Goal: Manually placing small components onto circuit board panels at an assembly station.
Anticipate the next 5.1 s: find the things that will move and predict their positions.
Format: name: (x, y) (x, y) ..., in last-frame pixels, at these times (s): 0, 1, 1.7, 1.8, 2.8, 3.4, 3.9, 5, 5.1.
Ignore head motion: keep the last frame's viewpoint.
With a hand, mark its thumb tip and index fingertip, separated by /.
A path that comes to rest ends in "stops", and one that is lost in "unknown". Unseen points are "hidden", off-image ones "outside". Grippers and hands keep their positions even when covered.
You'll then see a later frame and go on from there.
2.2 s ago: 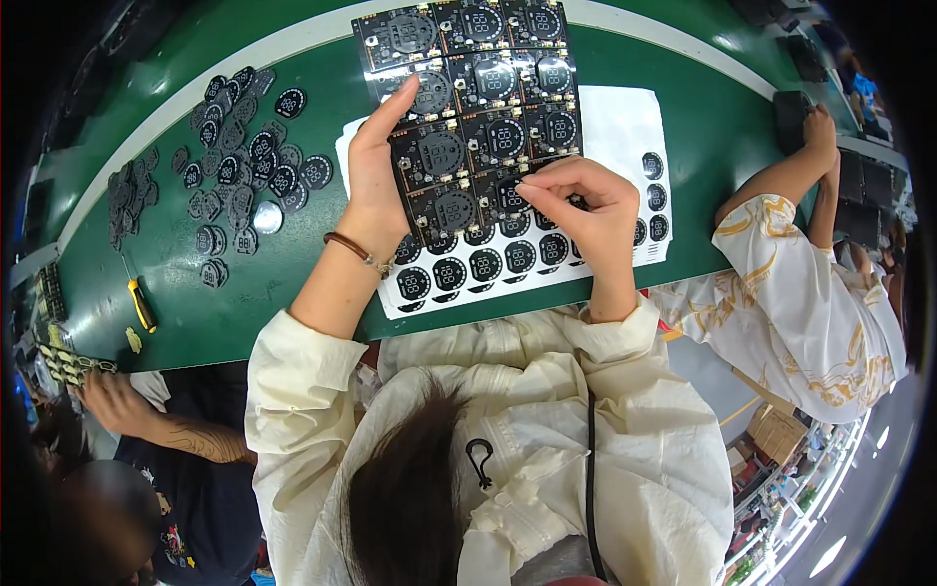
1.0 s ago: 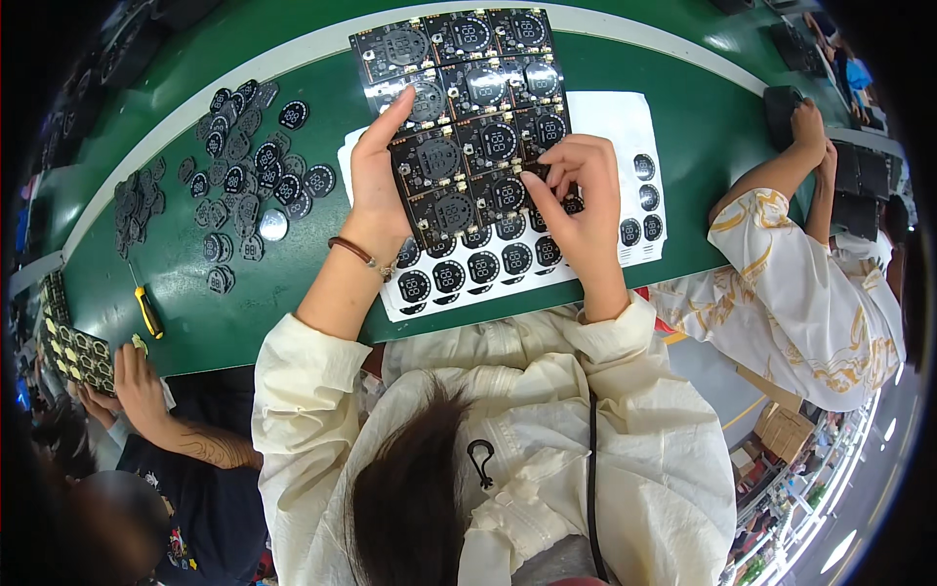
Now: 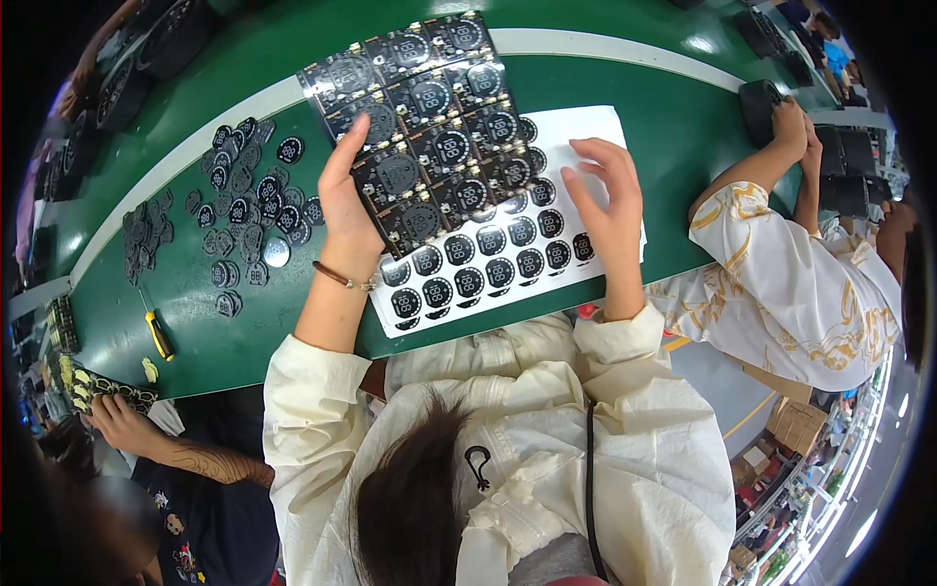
black circuit board panel: (422, 132) (438, 138) (441, 136) (439, 149) hidden (455, 149) (439, 143) stops
round black display sticker: (468, 196) (475, 206) (480, 211) (492, 216) hidden hidden (494, 220) (482, 212) (482, 212)
round black display sticker: (526, 130) (526, 130) (505, 90) (429, 91) (403, 88) (403, 89) (389, 87) (380, 84) (380, 84)
left hand: (358, 120)/(397, 106) (329, 114)/(404, 105) (323, 118)/(417, 98) (339, 118)/(438, 100) unknown
right hand: (558, 179)/(571, 143) (549, 144)/(555, 114) (512, 105)/(521, 80) (447, 92)/(455, 63) (423, 83)/(433, 73) (421, 86)/(431, 78) (508, 72)/(528, 54) (576, 176)/(580, 154) (592, 173)/(596, 156)

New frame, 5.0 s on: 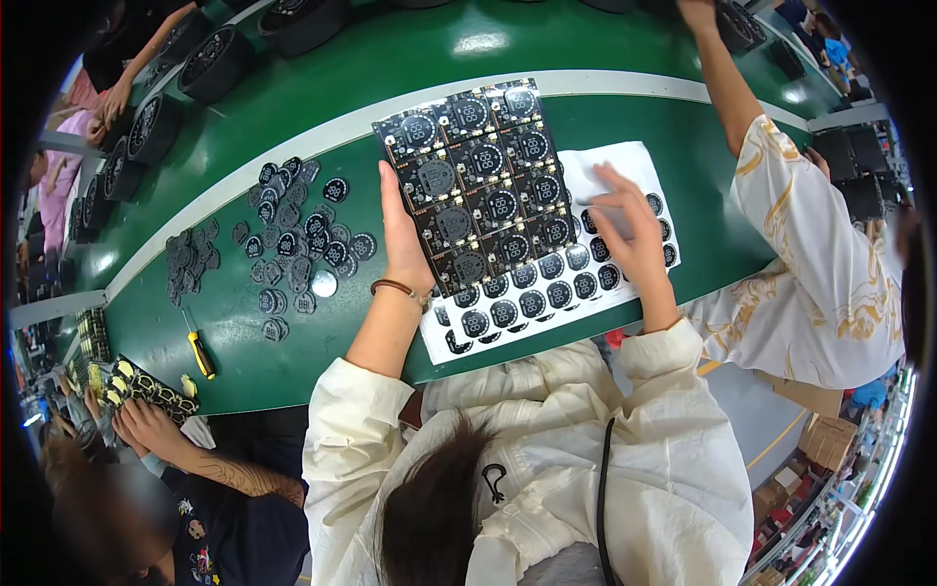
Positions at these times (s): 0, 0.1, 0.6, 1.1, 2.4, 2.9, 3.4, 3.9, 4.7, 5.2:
round black display sticker: (591, 221) (591, 221) (591, 221) (591, 221) (591, 221) (591, 221) (591, 221) (594, 233) (459, 226) (458, 226)
left hand: (381, 163)/(443, 151) (381, 162)/(446, 153) (385, 163)/(461, 151) (385, 162)/(466, 150) (386, 161)/(462, 143) (387, 161)/(451, 148) (385, 162)/(451, 148) (386, 157)/(454, 143) (384, 156)/(466, 142) (386, 158)/(465, 145)
right hand: (598, 210)/(601, 189) (613, 207)/(616, 191) (462, 178)/(465, 165) (455, 178)/(457, 166) (475, 178)/(473, 148) (609, 244)/(614, 209) (604, 245)/(608, 209) (602, 246)/(610, 234) (476, 224)/(479, 210) unknown

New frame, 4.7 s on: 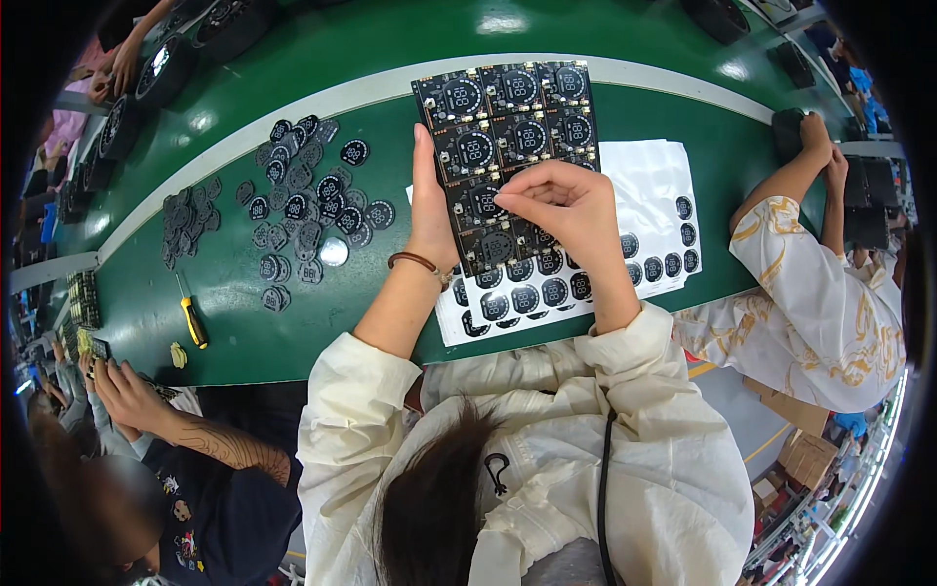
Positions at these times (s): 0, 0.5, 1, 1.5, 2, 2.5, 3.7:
round black display sticker: hidden hidden hidden hidden (624, 244) (624, 244) (555, 259)

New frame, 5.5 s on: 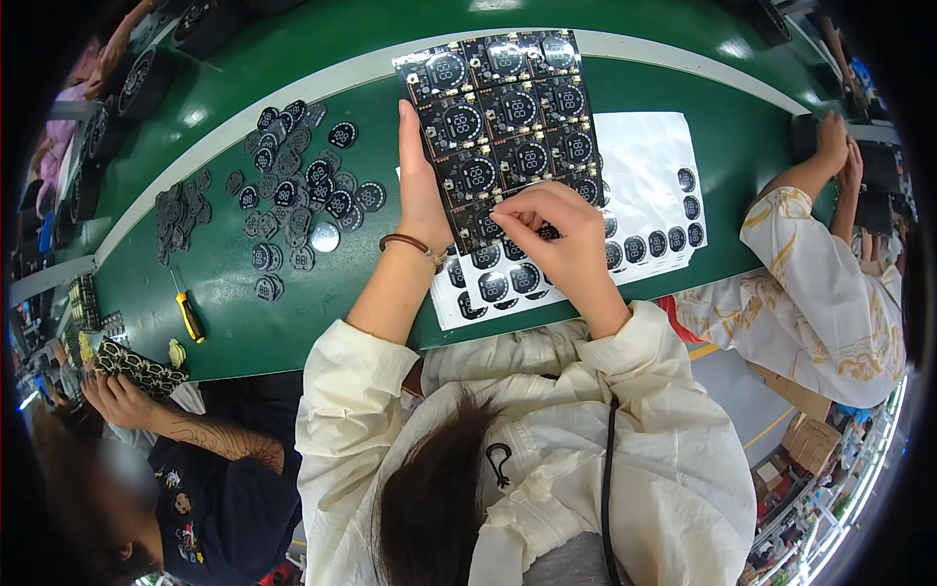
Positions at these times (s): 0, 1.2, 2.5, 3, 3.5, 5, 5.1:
black circuit board panel: hidden (531, 149) (736, 123) (736, 123) (736, 123) hidden hidden
right hand: (503, 220)/(506, 212) (624, 205)/(612, 189) (624, 259)/(632, 220) (572, 151)/(582, 115) (572, 146)/(578, 114) (581, 142)/(588, 118) unknown

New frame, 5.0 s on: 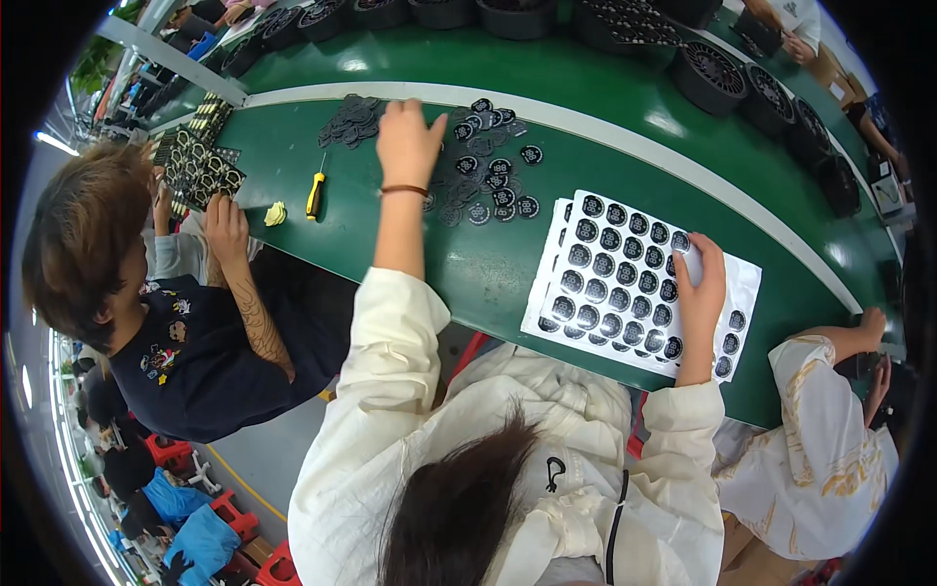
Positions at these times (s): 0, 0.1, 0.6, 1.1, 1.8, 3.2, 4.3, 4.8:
round black display sticker: (679, 240) (679, 240) (682, 245) (714, 226) (680, 183) (648, 241) (643, 243) (644, 231)
small gray plastic disc: hidden hidden (545, 128) (630, 202) (641, 224) (642, 245) (638, 248) (638, 236)
left hand: (446, 117)/(427, 111) (431, 124)/(412, 120) (539, 136)/(540, 130) (636, 216)/(637, 207) (638, 246)/(649, 208) (634, 264)/(644, 223) (633, 269)/(640, 228) (635, 256)/(643, 210)

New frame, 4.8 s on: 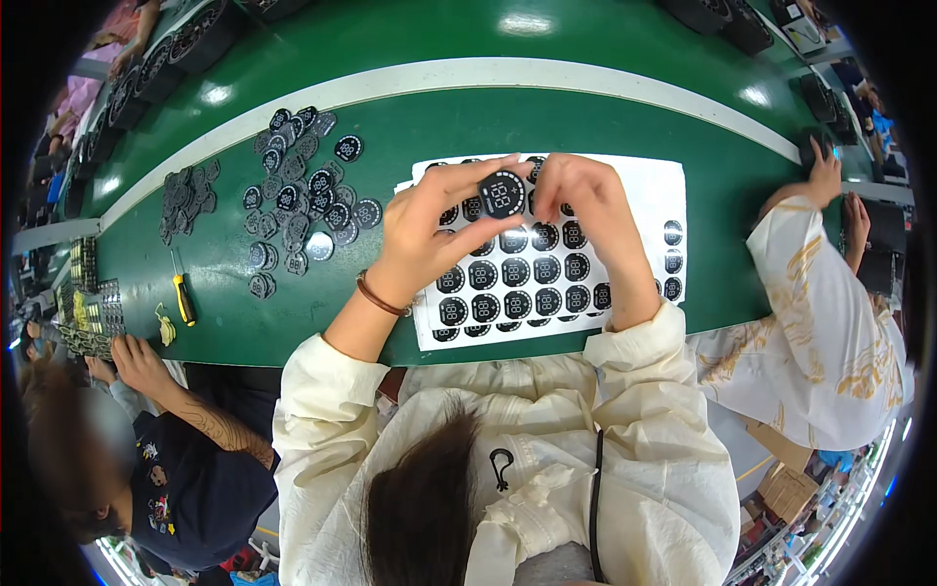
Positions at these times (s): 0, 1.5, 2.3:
small gray plastic disc: hidden (295, 155) (481, 261)
left hand: (509, 219)/(494, 161) (309, 168)/(292, 153) (487, 261)/(491, 236)
right hand: (546, 166)/(545, 203) (620, 292)/(628, 269) (601, 302)/(611, 278)

